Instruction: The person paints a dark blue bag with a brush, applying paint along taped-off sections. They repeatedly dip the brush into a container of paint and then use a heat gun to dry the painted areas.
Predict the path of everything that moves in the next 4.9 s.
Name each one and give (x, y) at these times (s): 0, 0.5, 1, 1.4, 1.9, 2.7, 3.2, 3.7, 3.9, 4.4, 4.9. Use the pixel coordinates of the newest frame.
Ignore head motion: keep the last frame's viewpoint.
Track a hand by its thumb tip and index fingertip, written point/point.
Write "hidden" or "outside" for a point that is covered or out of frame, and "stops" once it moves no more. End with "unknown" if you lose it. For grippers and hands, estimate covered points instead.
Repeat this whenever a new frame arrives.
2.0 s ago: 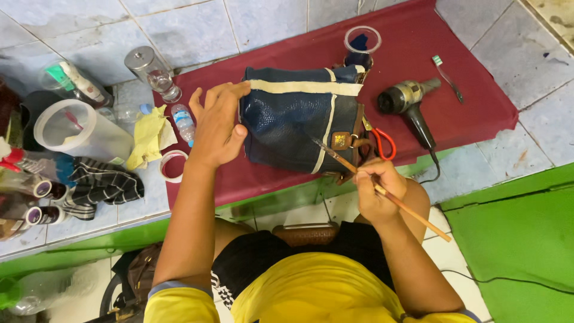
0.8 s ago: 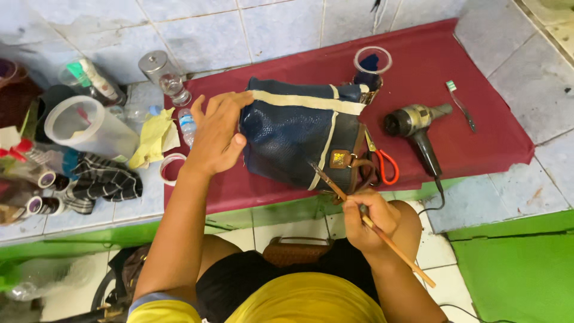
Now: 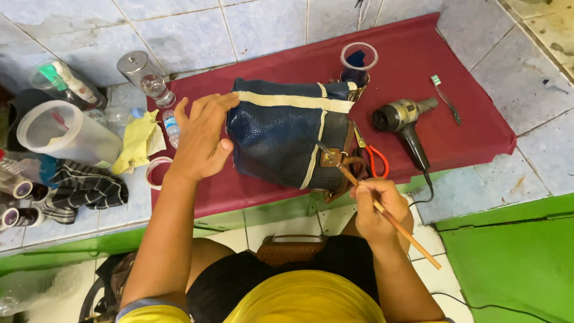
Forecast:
wooden paintbrush: (378, 206) (380, 214) (381, 214) (384, 212) (380, 217) (372, 226) (364, 223) (375, 213) (377, 223) (356, 222) (358, 224)
right hand: (364, 186)/(361, 190) (366, 190)/(362, 198) (365, 190)/(362, 196) (369, 188)/(365, 194) (365, 191)/(363, 199) (358, 199)/(357, 204) (351, 200)/(349, 203) (361, 184)/(358, 188) (360, 194)/(357, 202) (346, 204)/(347, 207) (345, 206)/(346, 207)

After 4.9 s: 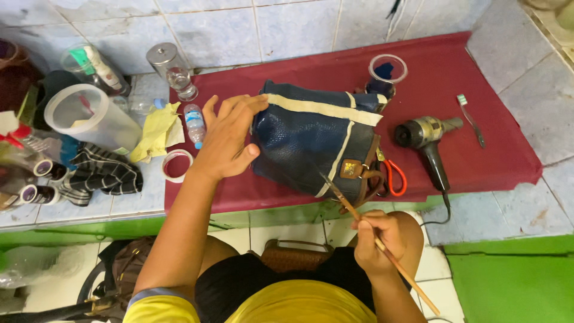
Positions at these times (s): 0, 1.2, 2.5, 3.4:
wooden paintbrush: (378, 241) (341, 237) (493, 111) (417, 70)
dark blue bag with masking tape: (316, 141) (292, 145) (314, 141) (330, 134)
left hand: (256, 148)/(267, 109) (242, 142)/(263, 100) (262, 136)/(273, 98) (282, 132)/(280, 97)
right hand: (365, 221)/(366, 223) (339, 219)/(341, 217) (484, 98)/(485, 103) (402, 78)/(419, 65)

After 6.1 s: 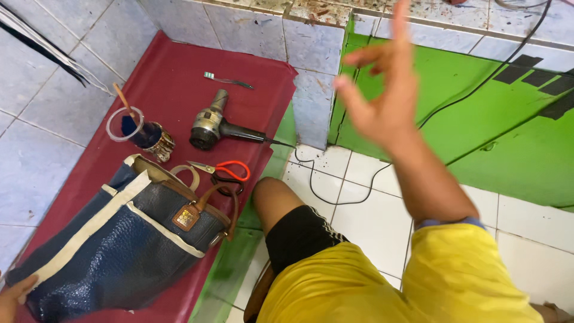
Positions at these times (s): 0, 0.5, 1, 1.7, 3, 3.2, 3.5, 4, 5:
worn hair dryer (heat gun): (211, 125) (211, 125) (211, 125) (210, 125) (256, 98) (270, 98) (219, 163) (155, 208) (156, 207)
dark blue bag with masking tape: (121, 247) (120, 246) (128, 242) (135, 232) (133, 240) stops
left hand: (42, 282)/(37, 262) outside/(36, 276) outside/(39, 277) (36, 279)/(45, 273) outside (132, 322)/outside (139, 309)/(97, 316) (149, 296)/(113, 300) (145, 301)/(117, 301)

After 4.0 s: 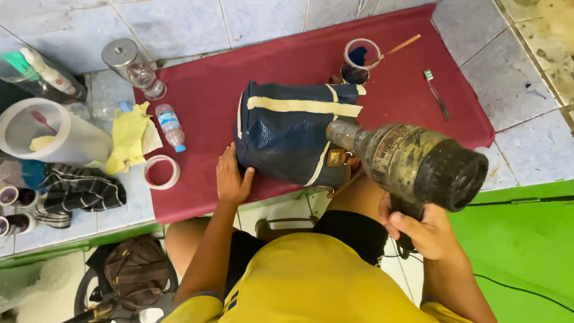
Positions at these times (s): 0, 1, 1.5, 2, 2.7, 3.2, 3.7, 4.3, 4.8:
worn hair dryer (heat gun): (408, 163) (403, 161) (384, 132) (346, 116) (404, 139) (437, 146) (447, 141) (394, 117) (346, 106)
dark blue bag with masking tape: (296, 133) (296, 133) (296, 133) (296, 133) (296, 133) (304, 130) (310, 124) (303, 127) (300, 132)
left hand: (253, 167)/(234, 144) (247, 166)/(234, 147) (253, 168)/(235, 148) (252, 171)/(233, 148) (247, 170)/(230, 145) (274, 84)/(282, 88) (288, 94)/(287, 101) (280, 113)/(280, 107) (282, 102)/(272, 113)
right hand: (390, 213)/(385, 228) (389, 216)/(381, 217) (381, 192)/(368, 189) (355, 181)/(346, 172) (403, 195)/(394, 196) (429, 202)/(411, 190) (436, 196)/(416, 188) (393, 177)/(396, 175) (352, 172)/(350, 160)

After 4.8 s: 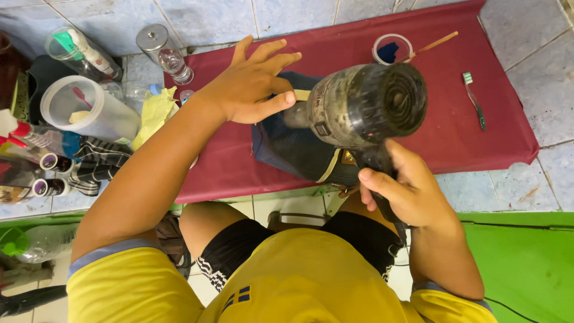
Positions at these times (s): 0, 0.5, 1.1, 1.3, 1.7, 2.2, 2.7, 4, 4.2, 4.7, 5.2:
worn hair dryer (heat gun): (359, 106) (317, 108) (373, 129) (397, 132) (420, 139) (422, 134) (398, 127) (294, 192) (281, 198) (272, 197) (279, 188)
left hand: (294, 96)/(286, 107) (299, 63)/(297, 74) (299, 56)/(285, 106) (308, 74)/(297, 104) (325, 93)/(287, 102) (327, 107)/(287, 103) (328, 101)/(300, 105) (330, 74)/(282, 110) (334, 78)/(283, 102) (336, 82)/(283, 104) (335, 83)/(285, 104)
right hand: (359, 175)/(360, 163) (331, 174)/(333, 160) (373, 191)/(380, 196) (393, 192)/(396, 191) (410, 196)/(413, 195) (411, 189)/(416, 191) (391, 186)/(396, 187) (316, 224)/(311, 197) (315, 230)/(311, 197) (302, 231)/(305, 195) (310, 220)/(307, 187)

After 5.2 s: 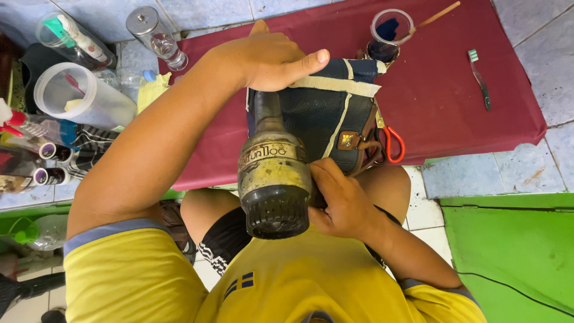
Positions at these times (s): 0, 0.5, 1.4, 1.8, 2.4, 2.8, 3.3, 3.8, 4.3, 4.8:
worn hair dryer (heat gun): (274, 170) (303, 190) (414, 156) (411, 155) (409, 137) (369, 116) (323, 103) (318, 102) (323, 106) (337, 124)
dark blue bag with masking tape: (311, 115) (312, 114) (311, 112) (313, 111) (313, 113) (305, 121) (278, 127) (270, 130) (268, 136) (265, 136)
left hand: (327, 57)/(277, 83) (324, 61)/(273, 82) (334, 95)/(274, 100) (352, 104)/(316, 99) (354, 75)/(332, 83) (336, 55)/(314, 81) (324, 45)/(310, 96) (317, 50)/(310, 80) (309, 55)/(315, 49) (308, 54)/(311, 58)
right hand: (305, 202)/(302, 169) (334, 221)/(324, 194) (396, 201)/(395, 200) (395, 200)/(394, 197) (395, 189)/(389, 189) (365, 173)/(362, 176) (325, 162)/(330, 171) (323, 162)/(329, 166) (325, 165)/(335, 175) (333, 181)/(337, 172)

